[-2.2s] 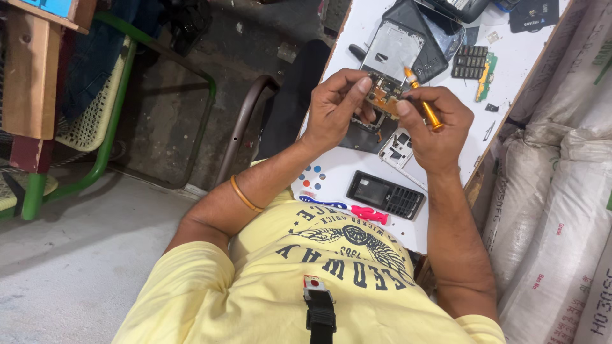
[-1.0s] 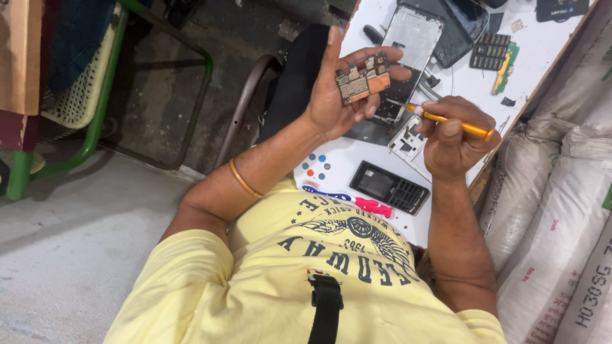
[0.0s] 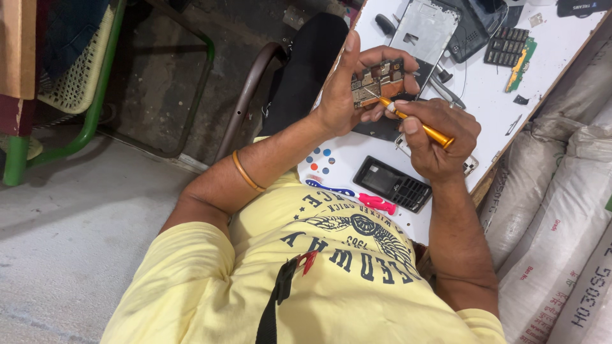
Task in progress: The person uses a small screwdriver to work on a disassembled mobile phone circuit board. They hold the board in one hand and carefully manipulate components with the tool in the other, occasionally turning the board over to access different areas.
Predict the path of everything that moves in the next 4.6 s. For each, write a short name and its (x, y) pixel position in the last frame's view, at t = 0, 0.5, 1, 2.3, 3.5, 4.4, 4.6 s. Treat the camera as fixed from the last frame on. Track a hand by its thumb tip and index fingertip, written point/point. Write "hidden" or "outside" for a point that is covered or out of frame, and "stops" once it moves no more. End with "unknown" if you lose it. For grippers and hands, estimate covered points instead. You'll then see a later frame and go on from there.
phone circuit board with copper patch: (378, 83) (378, 85) (377, 83) (366, 68) (368, 74) (373, 75) (374, 76)
small gold screwdriver: (413, 121) (435, 111) (402, 127) (410, 118) (435, 106) (425, 114) (425, 113)
left hand: (346, 39)/(412, 67) (347, 46)/(410, 71) (345, 46)/(409, 68) (326, 31)/(393, 49) (331, 34)/(398, 56) (336, 32)/(403, 55) (339, 36)/(406, 56)
right hand: (407, 113)/(402, 103) (433, 104)/(418, 94) (397, 123)/(388, 110) (399, 109)/(395, 99) (430, 102)/(427, 88) (418, 108)/(415, 95) (417, 107)/(414, 95)

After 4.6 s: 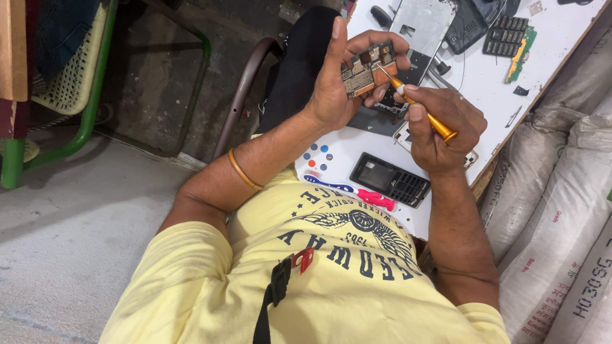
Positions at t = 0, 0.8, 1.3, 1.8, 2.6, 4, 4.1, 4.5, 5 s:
small gold screwdriver: (421, 107) (421, 105) (421, 106) (422, 104) (419, 108) (418, 110) (414, 112) (406, 114) (409, 113)
left hand: (331, 29)/(401, 49) (330, 31)/(400, 58) (331, 33)/(401, 61) (329, 32)/(402, 62) (328, 32)/(400, 59) (335, 37)/(403, 65) stops
right hand: (412, 102)/(409, 89) (413, 101)/(411, 88) (413, 101)/(411, 87) (416, 102)/(413, 87) (411, 102)/(409, 92) (410, 105)/(407, 94) (405, 108)/(404, 99) (396, 113)/(393, 99) (400, 111)/(399, 102)

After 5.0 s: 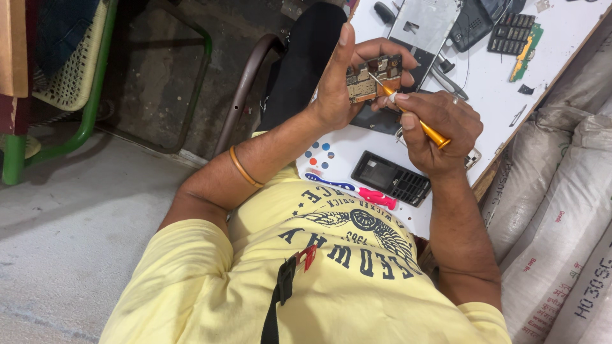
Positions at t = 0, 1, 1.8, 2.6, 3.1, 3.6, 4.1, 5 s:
phone circuit board with copper patch: (374, 78) (375, 80) (372, 78) (367, 68) (366, 68) (373, 69) stops
small gold screwdriver: (412, 112) (406, 116) (399, 120) (438, 106) (436, 105) (453, 99) (459, 87) (459, 89)
left hand: (338, 34)/(408, 64) (342, 37)/(408, 65) (337, 34)/(406, 57) (326, 22)/(401, 50) (325, 24)/(400, 51) (342, 31)/(391, 43) (330, 28)/(385, 51) (331, 28)/(397, 41)
right hand: (403, 109)/(402, 100) (397, 116)/(395, 103) (388, 119)/(386, 106) (433, 98)/(426, 89) (428, 99)/(422, 89) (454, 94)/(445, 78) (458, 90)/(451, 68) (456, 94)/(451, 72)

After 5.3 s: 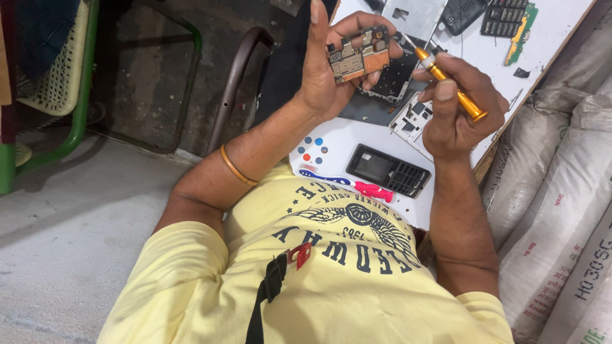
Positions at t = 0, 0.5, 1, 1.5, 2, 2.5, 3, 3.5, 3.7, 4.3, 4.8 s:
phone circuit board with copper patch: (359, 54) (352, 48) (352, 52) (353, 54) (357, 57) (352, 40) (354, 43) (353, 49) (361, 56) (389, 51) (356, 26)
small gold screwdriver: (447, 81) (431, 92) (433, 93) (424, 97) (425, 99) (417, 98) (406, 96) (387, 108) (416, 97) (450, 107) (451, 94)
left hand: (307, 15)/(388, 32) (305, 8)/(377, 18) (308, 10)/(380, 23) (308, 16)/(378, 25) (318, 24)/(388, 31) (303, 9)/(382, 11) (311, 10)/(387, 22) (311, 14)/(380, 32) (323, 23)/(388, 45) (374, 77)/(413, 42) (302, 3)/(398, 19)
right hand: (449, 86)/(444, 60) (431, 85)/(420, 74) (433, 86)/(423, 77) (419, 85)/(411, 79) (417, 92)/(413, 86) (407, 98)/(404, 83) (395, 92)/(394, 81) (371, 102)/(379, 95) (396, 89)/(401, 76) (448, 110)/(440, 92) (447, 109)/(454, 73)

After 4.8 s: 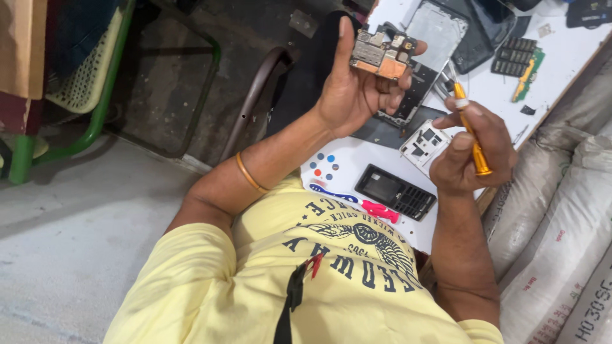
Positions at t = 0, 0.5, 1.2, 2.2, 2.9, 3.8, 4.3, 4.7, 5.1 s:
phone circuit board with copper patch: (382, 54) (378, 54) (373, 51) (325, 57) (402, 86) (376, 70) (381, 74) (385, 80) (397, 81)
small gold screwdriver: (470, 122) (471, 121) (486, 90) (479, 67) (489, 63) (516, 131) (517, 162) (511, 146) (516, 149)
silver and black smartphone chassis: (425, 61) (425, 61) (425, 61) (374, 66) (402, 81) (409, 107) stops
white phone midframe: (435, 154) (435, 154) (435, 154) (435, 154) (435, 154) (435, 154) (464, 157) (477, 122) (475, 114)
dark gray phone back cover: (378, 129) (378, 129) (378, 129) (378, 129) (407, 118) stops
gray and black toothbrush: (436, 75) (436, 75) (436, 75) (436, 75) (436, 75) (436, 75) (436, 75) (493, 68) (466, 65)
left hand: (336, 29)/(421, 50) (331, 29)/(419, 51) (335, 48)/(394, 36) (297, 71)/(337, 35) (404, 104)/(411, 71) (373, 93)/(382, 57) (372, 95)/(387, 60) (378, 105)/(392, 63) (387, 107)/(402, 61)
right hand: (465, 136)/(473, 104) (468, 132)/(474, 101) (458, 94)/(463, 82) (437, 90)/(461, 66) (460, 80)/(474, 63) (471, 152)/(495, 137) (474, 168)/(497, 158) (481, 145)/(492, 144) (483, 147)/(494, 147)

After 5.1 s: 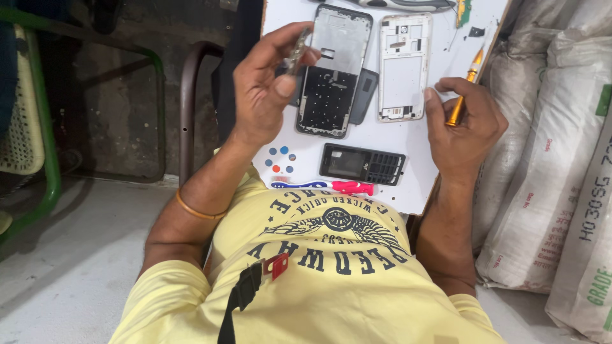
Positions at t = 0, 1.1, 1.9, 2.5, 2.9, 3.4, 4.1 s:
phone circuit board with copper patch: (297, 53) (293, 49) stops
small gold screwdriver: (466, 84) (510, 59) (362, 81) (345, 93) (347, 92) (341, 105) (349, 100)
left hand: (288, 88)/(302, 26) (242, 52)/(300, 4) (236, 30)/(319, 19) (240, 36)/(322, 23) (237, 37)/(319, 24) (237, 50)/(309, 9) (238, 55)/(317, 9)
right hand: (431, 91)/(442, 88) (506, 66)/(499, 36) (344, 75)/(358, 61) (326, 85)/(327, 76) (330, 83)/(333, 73) (327, 91)/(321, 87) (327, 88)/(326, 81)

